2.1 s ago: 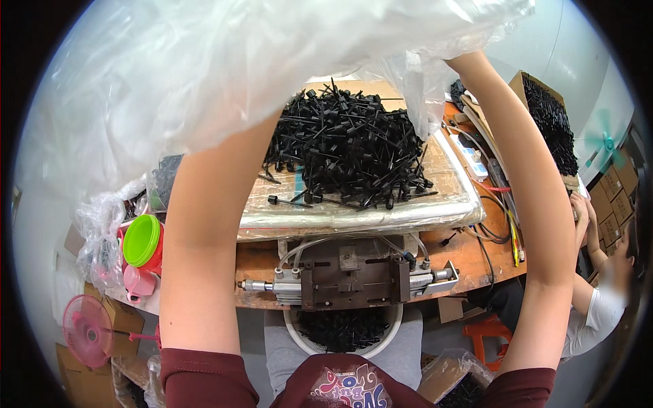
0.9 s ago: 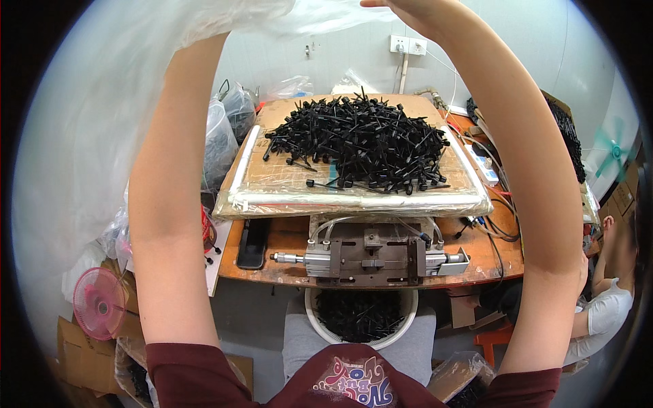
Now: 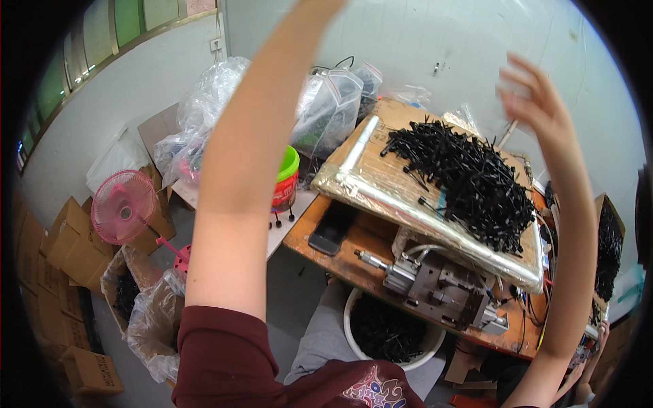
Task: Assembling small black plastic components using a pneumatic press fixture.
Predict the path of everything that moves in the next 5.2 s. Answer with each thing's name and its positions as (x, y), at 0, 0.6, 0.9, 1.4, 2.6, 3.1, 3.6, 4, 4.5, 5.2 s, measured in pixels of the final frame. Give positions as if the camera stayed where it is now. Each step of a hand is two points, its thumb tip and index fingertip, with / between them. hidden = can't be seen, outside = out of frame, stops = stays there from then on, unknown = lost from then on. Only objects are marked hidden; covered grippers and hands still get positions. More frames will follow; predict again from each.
large clear plastic bag: (373, 59) (246, 82) (272, 97) stops
black plastic stem with cap: hidden hidden hidden hidden (501, 224) (514, 261) (486, 301) (456, 317) (442, 308) (444, 296)
left hand: outside (338, 72)/(327, 57) (401, 226)/(424, 198) (372, 364)/(379, 358) (410, 368)/(418, 363) outside/(502, 404) outside (435, 344)/(448, 328) (427, 336)/(437, 323) (430, 326)/(435, 317)
right hand: (517, 107)/(509, 73) (411, 334)/(412, 327) (387, 355)/(387, 352) (377, 370)/(377, 367) (494, 221)/(498, 224) (506, 265)/(507, 269) (477, 307)/(482, 308) (444, 330)/(445, 327) (470, 322)/(468, 316) (520, 260)/(525, 255)

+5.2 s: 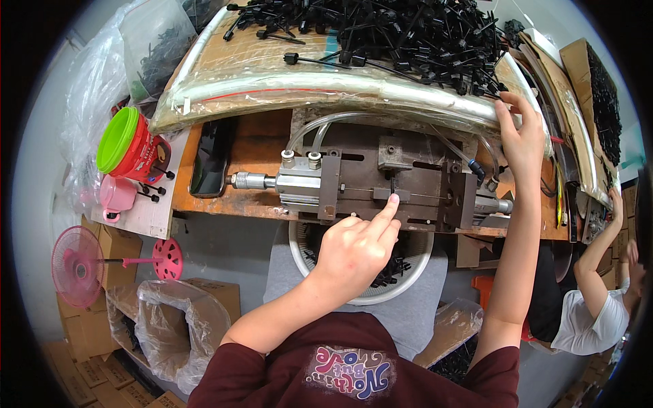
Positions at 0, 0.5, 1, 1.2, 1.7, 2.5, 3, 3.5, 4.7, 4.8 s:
black plastic stem with cap: (490, 96) (492, 91) (499, 113) (445, 184) (397, 196) (393, 187) hidden hidden hidden hidden
black plastic stem with cap: hidden hidden hidden hidden hidden hidden hidden (469, 54) (393, 195) (393, 193)
left hand: (389, 241)/(391, 227) (390, 241)/(391, 227) (389, 242)/(391, 228) (386, 241)/(388, 227) (377, 307)/(379, 287) (382, 317)/(389, 302) (385, 313)/(388, 302) (383, 315)/(387, 306) (385, 252)/(388, 234) (386, 246)/(389, 230)
right hand: (499, 104)/(505, 96) (487, 98)/(502, 99) (490, 136)/(498, 124) (441, 212)/(449, 191) (396, 251)/(396, 237) (394, 238)/(397, 218) (468, 63)/(458, 55) (482, 63)/(485, 53) (446, 243)/(442, 224) (446, 244)/(444, 227)

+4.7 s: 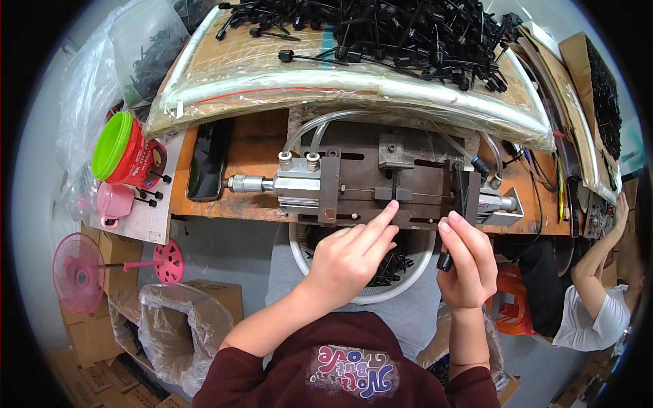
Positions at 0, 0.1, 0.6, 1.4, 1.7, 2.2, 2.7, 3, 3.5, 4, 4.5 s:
black plastic stem with cap: (394, 191) (394, 189) (394, 183) (372, 292) (396, 273) (409, 250) (382, 275) (340, 249) (368, 246) (405, 244) (399, 270)
black plastic stem with cap: (453, 224) (451, 225) (449, 231) (407, 217) (393, 187) (394, 183) (392, 206) hidden hidden hidden hidden
black plastic stem with cap: (461, 199) (466, 201) (462, 206) (449, 211) (470, 215) (491, 235) (418, 203) (395, 184) (393, 190) hidden hidden
left hand: (387, 248)/(390, 230) (387, 242)/(390, 226) (389, 238)/(392, 222) (397, 271)/(404, 242) (385, 243)/(387, 225) (391, 237)/(389, 223) (390, 270)/(388, 242) (335, 246)/(361, 265) (356, 258)/(379, 275) (373, 300)/(380, 271) (380, 310)/(390, 292)
right hand: (448, 239)/(444, 221) (448, 240)/(447, 223) (441, 241)/(451, 239) (416, 240)/(425, 230) (435, 253)/(450, 229) (461, 263)/(486, 241) (410, 249)/(414, 232) (395, 243)/(393, 224) (383, 241)/(389, 220) (422, 224)/(403, 223) (421, 232)/(402, 238)

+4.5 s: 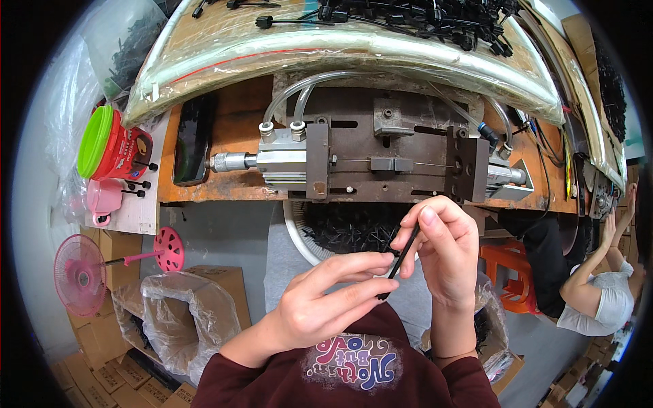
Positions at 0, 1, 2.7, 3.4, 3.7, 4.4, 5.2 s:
black plastic stem with cap: (402, 255) (407, 268) (393, 164) (394, 155) (398, 178) hidden hidden
black plastic stem with cap: hidden hidden hidden hidden hidden (447, 23) (517, 13)
left hand: (382, 299)/(392, 280) (377, 314)/(387, 297) (388, 225)/(390, 209) (390, 216)/(392, 201) (395, 252)/(395, 234) (385, 294)/(389, 269) (386, 288)/(390, 269)
right hand: (426, 212)/(405, 219) (438, 226)/(414, 235) (409, 249)/(408, 239) (484, 104)/(491, 87) (463, 29)/outside (456, 34)/(442, 7) (534, 9)/outside

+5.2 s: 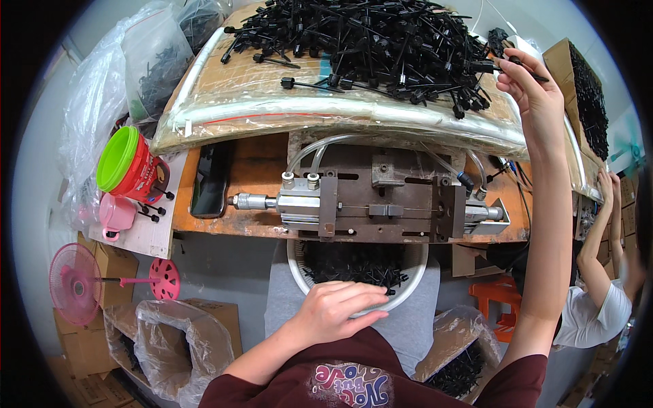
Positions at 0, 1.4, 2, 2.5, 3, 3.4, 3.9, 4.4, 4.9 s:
black plastic stem with cap: (495, 67) (389, 212) (388, 206) (388, 210) hidden hidden hidden hidden hidden
black plastic stem with cap: (515, 67) (354, 229) (343, 225) (381, 239) (386, 226) (388, 206) (388, 206) hidden hidden
black plastic stem with cap: (529, 71) (355, 231) (351, 225) (386, 242) (420, 234) (421, 240) (419, 244) (391, 259) (392, 284)
left hand: (382, 315)/(385, 298) (336, 266)/(328, 241) (328, 261)/(321, 233) (355, 273)/(352, 246) (383, 267)/(383, 249) (391, 253)/(389, 241) (389, 253)/(387, 240) (390, 308)/(392, 277) (376, 326)/(387, 305)
right hand: (508, 64)/(503, 52) (387, 257)/(386, 242) (389, 250)/(385, 237) (363, 283)/(369, 262) (405, 268)/(412, 252) (407, 272)/(415, 258) (403, 279)/(411, 264) (404, 283)/(407, 261) (410, 251)/(397, 253)

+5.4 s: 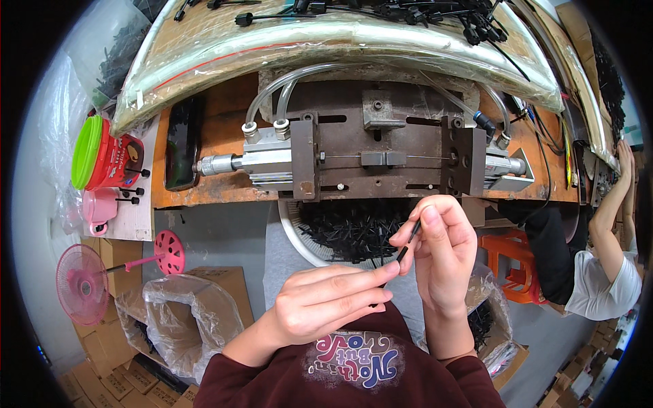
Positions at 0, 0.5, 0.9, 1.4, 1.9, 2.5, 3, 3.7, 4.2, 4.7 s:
black plastic stem with cap: (402, 253) (399, 253) (398, 254) (400, 256) (396, 249) (385, 152) (386, 151) hidden hidden hidden
black plastic stem with cap: (507, 58) (507, 58) (507, 58) (507, 58) (507, 58) (507, 58) (507, 58) (533, 60) (386, 217) (383, 154)
left hand: (377, 309)/(385, 290) (374, 308)/(381, 290) (375, 308)/(383, 288) (377, 308)/(382, 288) (374, 298)/(382, 279) (387, 215)/(387, 196) (384, 212)/(387, 197) (390, 274)/(390, 228) (375, 262)/(381, 227) (379, 221)/(385, 200)
right hand: (430, 209)/(413, 213) (425, 215)/(409, 216) (421, 223)/(408, 220) (421, 227)/(409, 223) (397, 242)/(390, 244) (412, 240)/(406, 226) (486, 170)/(492, 156) (552, 96)/(554, 84) (442, 143)/(436, 119) (424, 9)/outside

